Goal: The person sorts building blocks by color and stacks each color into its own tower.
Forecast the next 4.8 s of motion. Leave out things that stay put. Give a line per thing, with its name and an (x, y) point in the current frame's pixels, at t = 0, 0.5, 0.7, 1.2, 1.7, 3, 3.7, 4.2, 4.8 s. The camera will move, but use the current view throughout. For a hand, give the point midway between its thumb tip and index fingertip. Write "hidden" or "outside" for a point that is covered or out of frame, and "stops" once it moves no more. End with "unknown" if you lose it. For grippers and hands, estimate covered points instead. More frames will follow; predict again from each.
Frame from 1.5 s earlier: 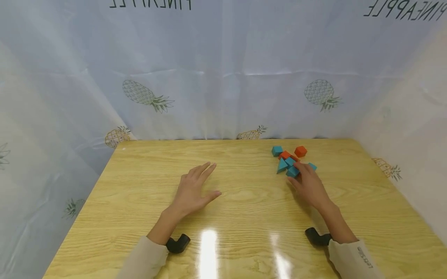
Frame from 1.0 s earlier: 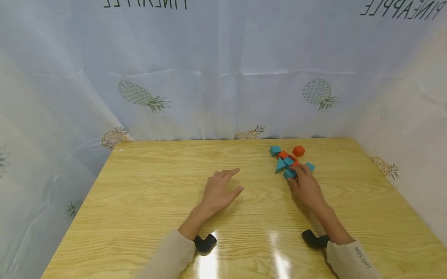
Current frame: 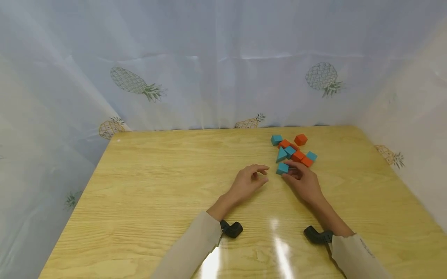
teal cube block: (282, 168) (279, 170) (277, 170) (273, 170) (258, 169) (209, 169) (200, 171) (200, 174) (199, 176)
left hand: (269, 175) (272, 173) (273, 172) (271, 170) (255, 170) (205, 172) (195, 174) (195, 176) (196, 179)
right hand: (286, 169) (283, 171) (282, 171) (278, 172) (262, 170) (212, 170) (202, 171) (201, 175) (200, 177)

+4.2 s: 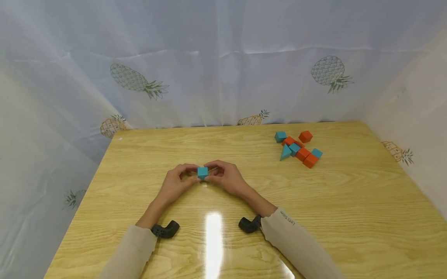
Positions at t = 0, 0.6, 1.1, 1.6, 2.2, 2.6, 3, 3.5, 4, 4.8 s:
right hand: (204, 174) (203, 176) (203, 176) (203, 174) (220, 159) (244, 153) (269, 150) (301, 144) (322, 142) (326, 151)

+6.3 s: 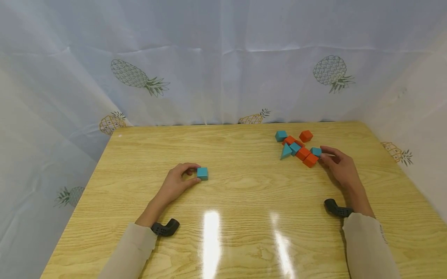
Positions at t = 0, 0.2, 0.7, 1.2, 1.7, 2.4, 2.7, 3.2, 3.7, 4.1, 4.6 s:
teal cube block: (316, 153) (316, 153) (317, 152) (320, 150) (315, 141) (276, 150) (257, 160) (242, 168) (225, 171) (217, 171) (214, 171)
right hand: (324, 152) (324, 152) (324, 153) (328, 148) (322, 141) (280, 150) (262, 158) (244, 167) (227, 170) (218, 170) (215, 171)

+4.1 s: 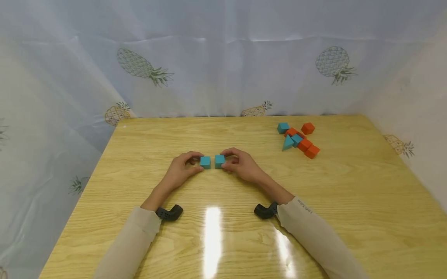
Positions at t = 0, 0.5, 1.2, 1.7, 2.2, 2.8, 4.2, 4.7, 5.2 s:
right hand: (221, 160) (218, 161) (216, 162) (218, 160) (242, 146) (271, 141) (299, 139) (298, 140) (295, 141)

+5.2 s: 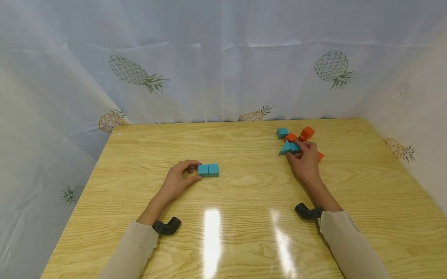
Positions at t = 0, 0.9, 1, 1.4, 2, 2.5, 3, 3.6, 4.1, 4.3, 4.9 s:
teal cube block: (294, 147) (291, 156) (291, 157) (288, 157) (271, 155) (248, 155) (232, 156) (215, 162) (207, 162) (205, 163) (201, 165)
right hand: (294, 147) (290, 156) (291, 156) (291, 156) (273, 155) (250, 154) (233, 156) (215, 160) (206, 162) (204, 163) (200, 165)

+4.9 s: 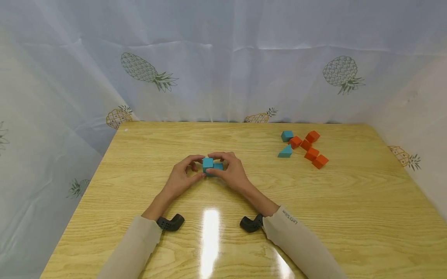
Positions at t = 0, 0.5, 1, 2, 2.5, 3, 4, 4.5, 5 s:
right hand: (206, 164) (210, 163) (211, 163) (211, 163) (215, 158) (242, 139) (287, 130) (285, 131) (280, 133)

